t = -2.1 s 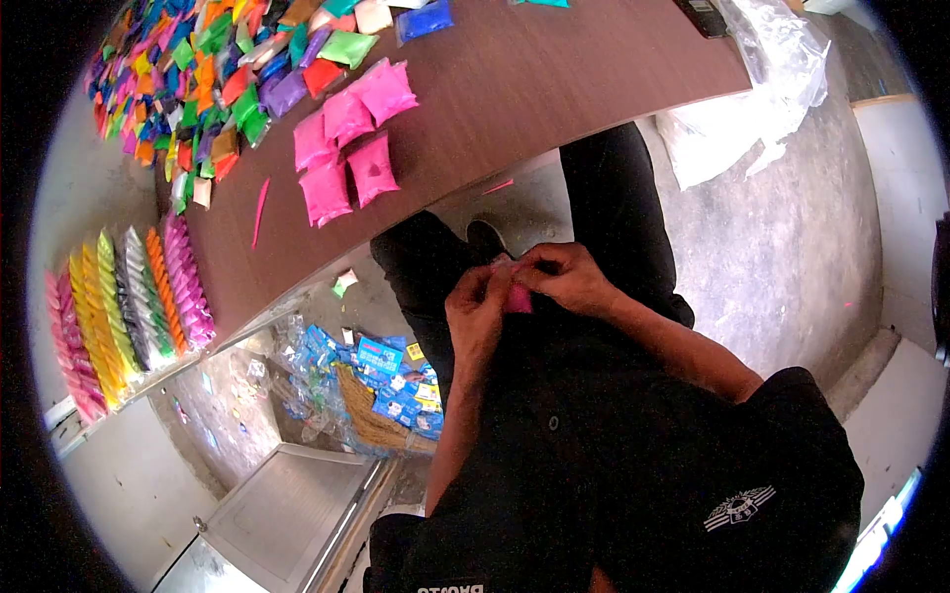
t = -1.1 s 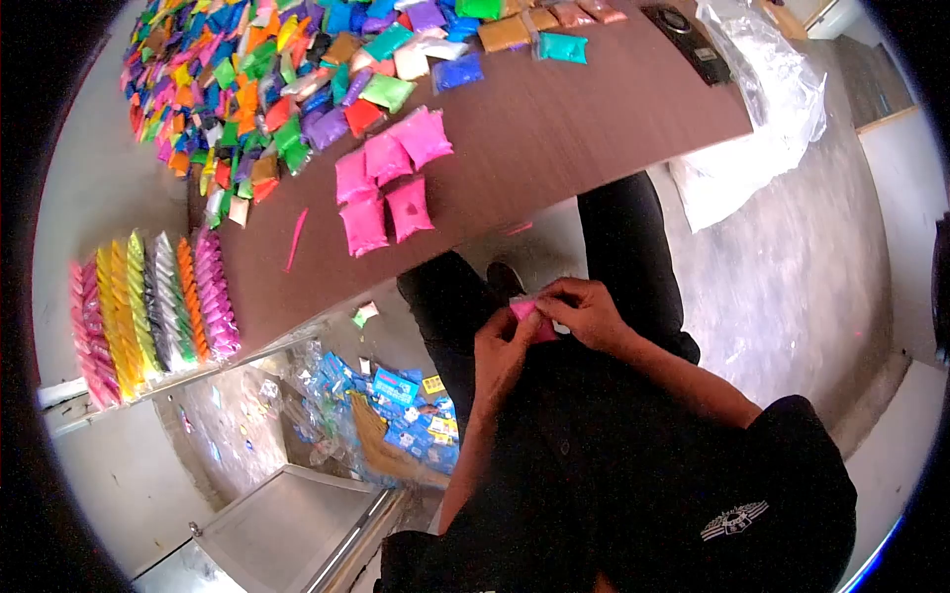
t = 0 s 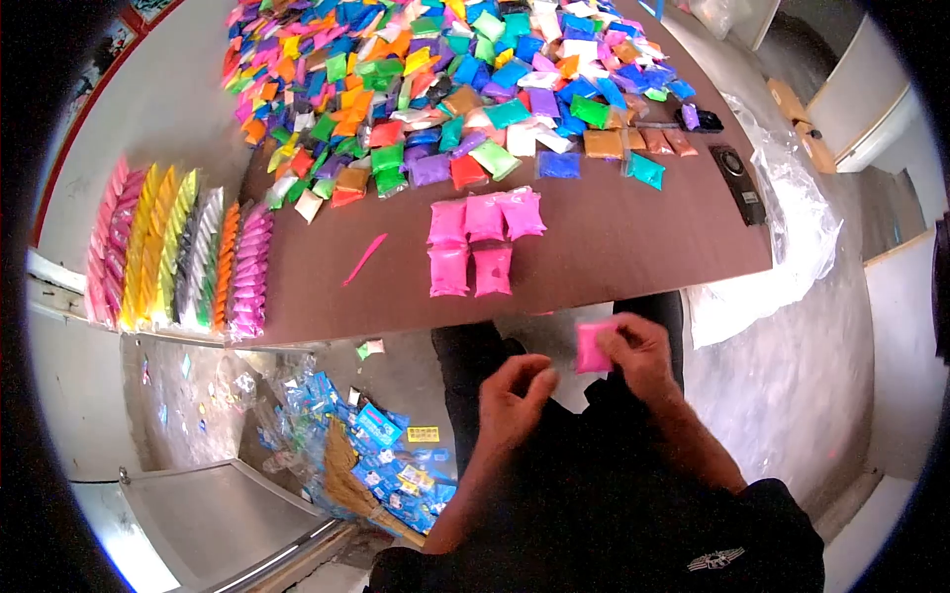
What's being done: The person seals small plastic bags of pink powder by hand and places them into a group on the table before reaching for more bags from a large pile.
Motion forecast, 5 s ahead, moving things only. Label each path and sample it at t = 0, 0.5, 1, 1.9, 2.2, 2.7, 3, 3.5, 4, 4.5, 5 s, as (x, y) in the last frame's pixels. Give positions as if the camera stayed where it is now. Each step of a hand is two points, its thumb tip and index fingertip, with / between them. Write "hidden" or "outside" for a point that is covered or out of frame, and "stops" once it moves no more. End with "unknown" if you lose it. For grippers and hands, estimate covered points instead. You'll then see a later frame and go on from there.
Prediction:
small pink bag: (595, 345) (636, 258) (634, 253) (672, 244) (671, 247) (672, 244) (673, 246) (674, 245) (671, 244) (678, 244) (680, 233)
thin pink plastic knife tool: (364, 259) (364, 259) (369, 254) (596, 241) (647, 245) (640, 228) (659, 232) (656, 240) (648, 240) (629, 220) (628, 219)
left hand: (551, 373)/(547, 364) (364, 275)/(352, 265) (361, 271)/(356, 263) (590, 251)/(591, 243) (645, 248)/(637, 246) (638, 230)/(629, 231) (659, 234)/(658, 230) (656, 242)/(650, 242) (646, 245)/(640, 245) (632, 230)/(625, 229) (629, 229)/(624, 228)
right hand: (600, 336)/(593, 334) (647, 248)/(654, 222) (638, 273)/(636, 243) (668, 266)/(678, 247) (665, 268)/(677, 247) (665, 268)/(679, 246) (665, 267)/(678, 245) (667, 268)/(678, 247) (667, 267)/(679, 249) (668, 266)/(684, 246) (699, 241)/(700, 230)

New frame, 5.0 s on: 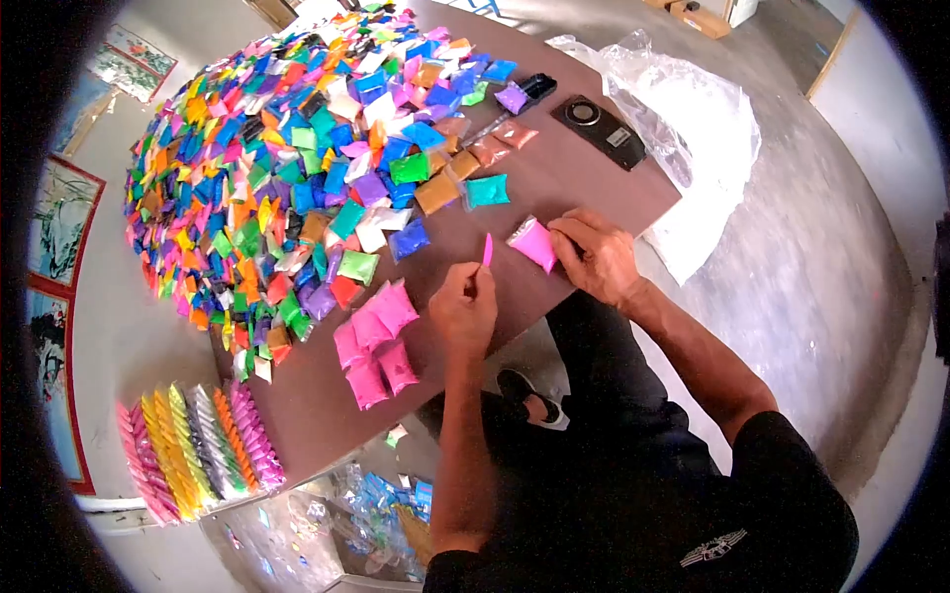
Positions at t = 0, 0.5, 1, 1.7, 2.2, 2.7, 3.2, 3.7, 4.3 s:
thin pink plastic knife tool: (487, 254) (526, 249) (509, 230) (531, 229) (527, 242) (513, 227) (516, 233) (505, 244) (521, 257)
left hand: (484, 271)/(479, 271) (516, 264)/(512, 263) (501, 241)/(497, 245) (520, 243)/(513, 246) (515, 252)/(508, 258) (506, 240)/(499, 243) (510, 247)/(504, 252) (504, 260)/(499, 267) (519, 267)/(511, 277)
right hand: (560, 238)/(556, 225) (549, 254)/(548, 236) stops

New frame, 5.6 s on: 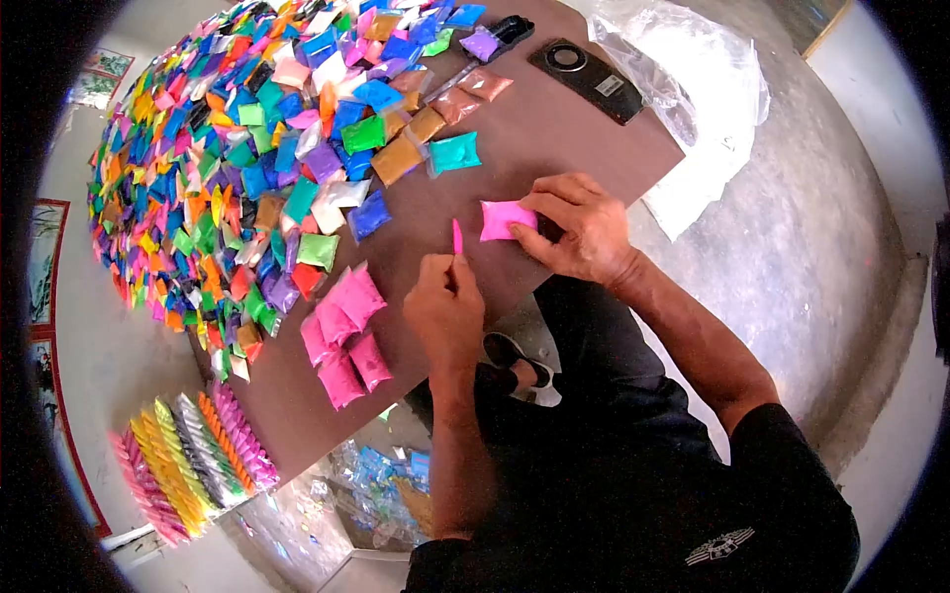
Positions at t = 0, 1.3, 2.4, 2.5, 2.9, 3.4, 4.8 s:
small pink bag: (506, 221) (505, 225) (501, 222) (504, 222) (509, 218) (505, 221) (488, 238)
thin pink plastic knife tool: (457, 240) (478, 240) (476, 204) (485, 203) (511, 191) (499, 202) (463, 336)
left hand: (459, 256)/(456, 266) (467, 258)/(461, 258) (464, 209)/(456, 212) (473, 212)/(466, 213) (496, 185)/(487, 188) (487, 204)/(478, 208) (459, 352)/(453, 351)
right hand: (521, 225)/(530, 205) (523, 255)/(514, 233) (515, 256)/(511, 238) (516, 260)/(513, 241) (516, 259)/(513, 242) (515, 259)/(511, 242) (502, 277)/(490, 233)

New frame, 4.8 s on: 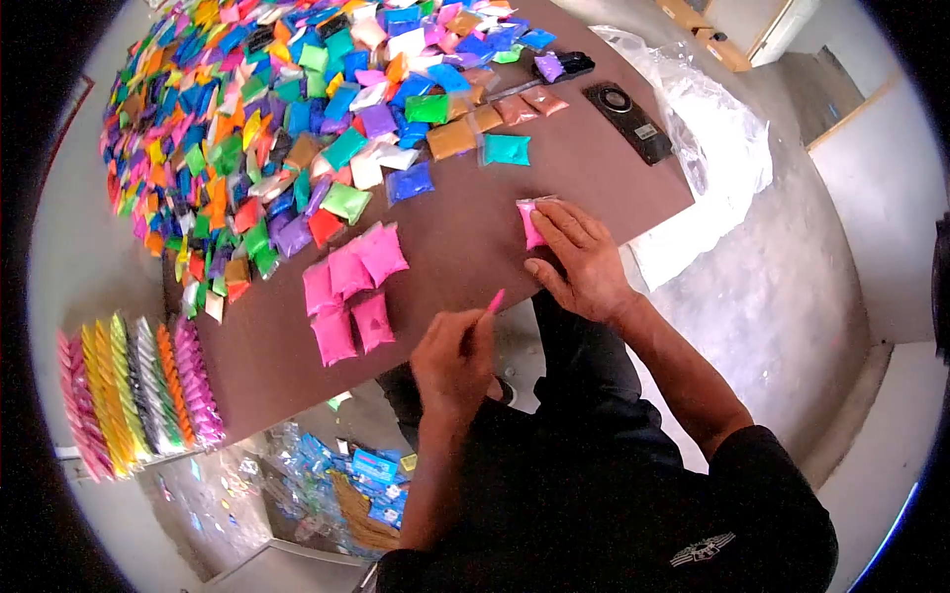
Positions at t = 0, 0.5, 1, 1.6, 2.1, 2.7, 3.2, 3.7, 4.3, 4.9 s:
small pink bag: (534, 222) (525, 227) (520, 233) (526, 224) (464, 276) (403, 310) stops
thin pink plastic knife tool: (494, 304) (265, 350) (271, 346) stops
small light pink bag: hidden hidden hidden hidden hidden hidden hidden hidden (446, 28) (521, 199)
left hand: (487, 318)/(481, 316) (263, 361)/(266, 363) (269, 358)/(268, 358) (270, 357)/(269, 358) (267, 358)/(268, 361) (269, 359)/(268, 359) stops
right hand: (538, 260)/(539, 217) (527, 259)/(530, 217) (529, 267)/(530, 208) (528, 263)/(525, 213) (474, 299)/(461, 270) (411, 334)/(395, 306) (453, 260)/(447, 236) (440, 39)/(448, 36) (455, 23)/(462, 21) (547, 184)/(538, 188)

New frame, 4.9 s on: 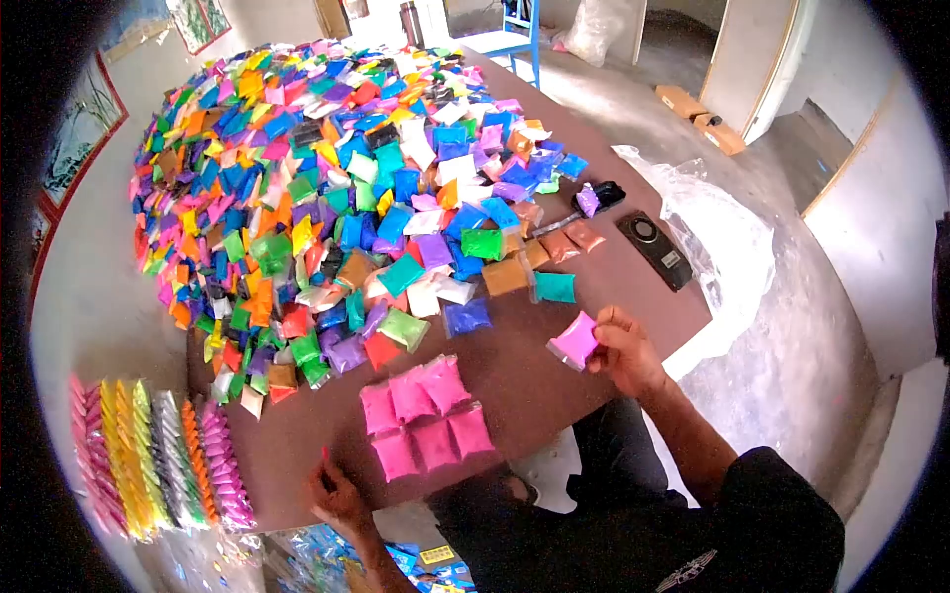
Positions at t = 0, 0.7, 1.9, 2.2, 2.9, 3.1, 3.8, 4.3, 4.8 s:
small light pink bag: (574, 339) (592, 357) (580, 344) (587, 347) (583, 345) (592, 349) (586, 356) (588, 360) (587, 351)
right hand: (597, 326)/(589, 329) (601, 347)/(593, 347) (596, 343)/(581, 344) (595, 349)/(584, 333) (588, 354)/(582, 336) (591, 354)/(588, 328) (592, 341)/(576, 357) (592, 347)/(577, 360) (585, 353)/(581, 353)

